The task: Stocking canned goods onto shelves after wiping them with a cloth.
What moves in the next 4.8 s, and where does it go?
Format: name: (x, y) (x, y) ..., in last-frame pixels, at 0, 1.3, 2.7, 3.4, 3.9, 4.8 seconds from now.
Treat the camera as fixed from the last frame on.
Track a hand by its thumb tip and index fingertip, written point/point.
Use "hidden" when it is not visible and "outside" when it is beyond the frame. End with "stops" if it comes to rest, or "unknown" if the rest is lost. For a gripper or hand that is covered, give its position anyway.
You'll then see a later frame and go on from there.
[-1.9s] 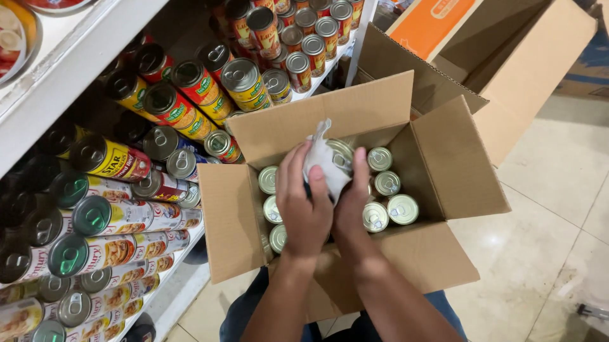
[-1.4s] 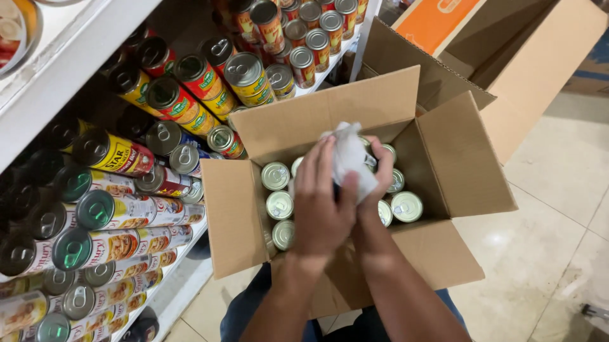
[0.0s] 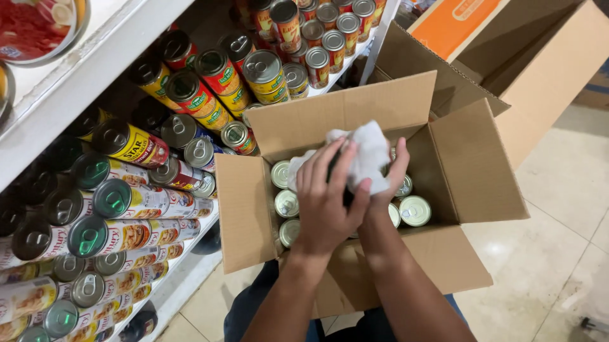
yellow Argentina corned beef can: (386, 163) (366, 161) (359, 145) (358, 146) (341, 174) (343, 168)
white cloth with green scouring pad: (357, 160) (337, 165) (343, 172) (323, 180) (317, 180) (314, 178)
left hand: (364, 176)/(346, 142) (327, 163)/(328, 147) (349, 177)/(345, 168) (315, 162)/(315, 155) (325, 182)/(325, 166) (322, 179)/(323, 163)
right hand: (401, 143)/(367, 134) (385, 155)/(359, 140) (399, 131)/(353, 133) (396, 128)/(359, 126) (329, 203)/(329, 151) (331, 193)/(333, 146)

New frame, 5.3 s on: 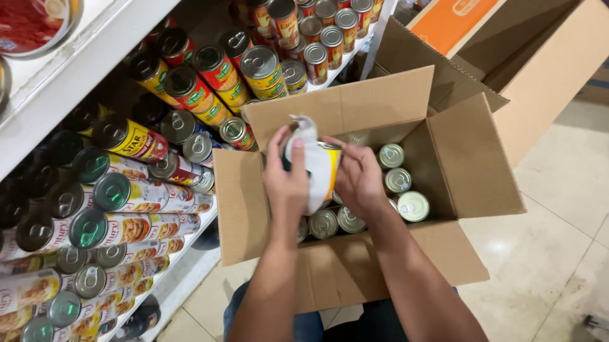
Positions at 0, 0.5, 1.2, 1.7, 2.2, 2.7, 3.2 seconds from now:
yellow Argentina corned beef can: (328, 169) (333, 153) (339, 157) (355, 142) (318, 159) hidden outside
white cloth with green scouring pad: (310, 166) (315, 158) (323, 162) (321, 185) (285, 165) (280, 186) (282, 190)
left hand: (300, 141)/(287, 125) (303, 150)/(292, 125) (322, 156)/(307, 139) (306, 164)/(294, 147) (329, 188)/(278, 155) (307, 191)/(264, 165) (303, 192)/(265, 162)
right hand: (351, 142)/(322, 137) (333, 147)/(320, 137) (375, 141)/(346, 126) (387, 120)/(341, 114) (305, 168)/(317, 139) unknown

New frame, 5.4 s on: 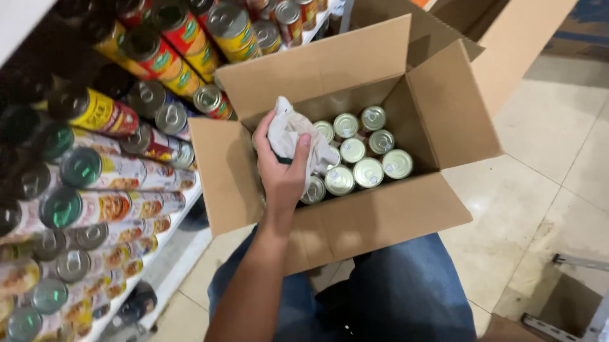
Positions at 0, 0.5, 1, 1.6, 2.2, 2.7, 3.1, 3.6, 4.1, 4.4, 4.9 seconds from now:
yellow Argentina corned beef can: hidden hidden hidden hidden hidden hidden (324, 132) (337, 124) (329, 128) (333, 125) (341, 119)
white cloth with green scouring pad: (297, 141) (287, 145) (255, 134) (262, 129) (279, 117) (295, 134) (283, 119) (311, 123) (306, 124) (320, 101) (316, 117)
left hand: (305, 136)/(273, 111) (295, 135)/(263, 115) (253, 128)/(218, 119) (254, 124)/(217, 113) (257, 109)/(246, 97) (254, 127)/(277, 106) (244, 127)/(265, 109) (319, 131)/(300, 106) (307, 118)/(292, 110) (336, 127)/(301, 94) (308, 120)/(297, 103)

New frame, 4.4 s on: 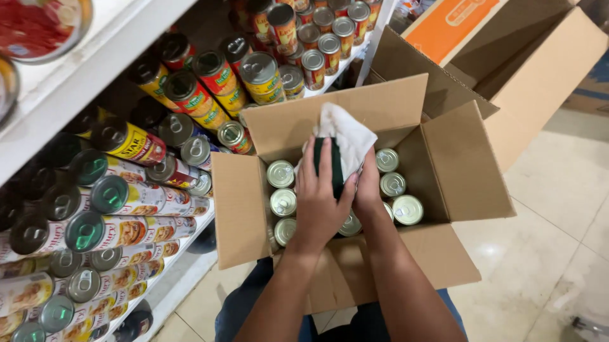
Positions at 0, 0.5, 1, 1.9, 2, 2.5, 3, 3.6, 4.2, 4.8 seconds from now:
yellow Argentina corned beef can: (348, 167) (356, 163) hidden hidden hidden hidden (353, 163) (348, 159) (354, 158) (358, 142)
white cloth with green scouring pad: (339, 147) (332, 161) (351, 154) (356, 158) (355, 157) (357, 159) (333, 158) (328, 160) (332, 164) (326, 154)
left hand: (353, 173)/(321, 139) (325, 164)/(315, 144) (363, 181)/(352, 149) (363, 178)/(347, 143) (362, 177)/(346, 141) (359, 175)/(331, 139) (329, 163)/(312, 134) (316, 160)/(313, 137) (321, 158)/(328, 139) (317, 155)/(313, 136)
right hand: (370, 141)/(340, 131) (382, 136)/(336, 137) (371, 143)/(346, 133) (383, 134)/(346, 128) (377, 136)/(342, 128) (383, 132)/(347, 128) (366, 140)/(331, 137) (357, 143)/(342, 143) (383, 146)/(352, 134) (376, 140)/(350, 131)

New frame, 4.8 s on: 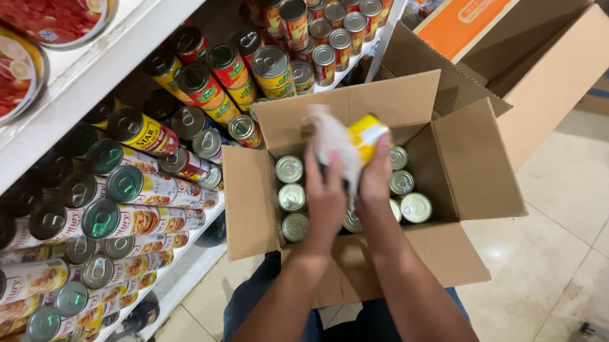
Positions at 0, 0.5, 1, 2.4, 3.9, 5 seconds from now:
yellow Argentina corned beef can: (365, 139) (408, 135) (377, 138) (338, 151) (334, 164) hidden
white cloth with green scouring pad: (333, 150) (347, 158) (342, 156) (316, 160) (313, 156) (351, 149)
left hand: (324, 151)/(321, 131) (346, 178)/(347, 155) (345, 171)/(344, 144) (316, 147)/(313, 127) (318, 174)/(321, 158) (255, 260)/(256, 230)
right hand: (384, 137)/(358, 128) (452, 128)/(415, 114) (414, 128)/(371, 123) (354, 136)/(344, 122) (316, 178)/(332, 138) (389, 138)/(358, 123)

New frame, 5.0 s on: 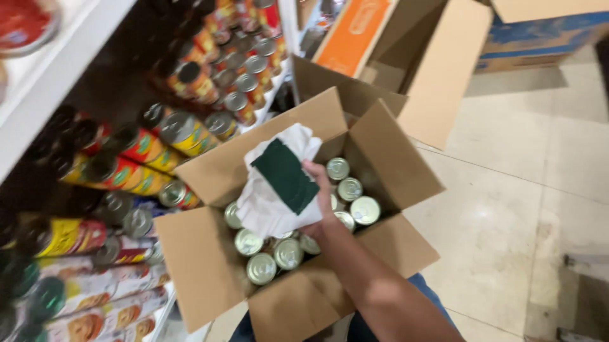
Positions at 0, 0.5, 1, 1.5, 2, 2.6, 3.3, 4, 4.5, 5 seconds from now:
yellow Argentina corned beef can: hidden hidden hidden (266, 184) (261, 186) hidden hidden (285, 187) (286, 180) (286, 180)
white cloth with green scouring pad: (280, 181) (283, 181) (278, 182) (246, 196) (240, 202) (260, 193) (256, 201) (265, 200) (264, 194) (261, 188)
right hand: (310, 159)/(279, 154) (306, 164)/(277, 164) (302, 166)/(274, 165) (276, 188)/(255, 176) (289, 176)/(263, 177) (292, 178)/(271, 182) (280, 189)/(269, 184) (290, 180)/(281, 171) (295, 171)/(280, 168) (299, 168)/(277, 168)

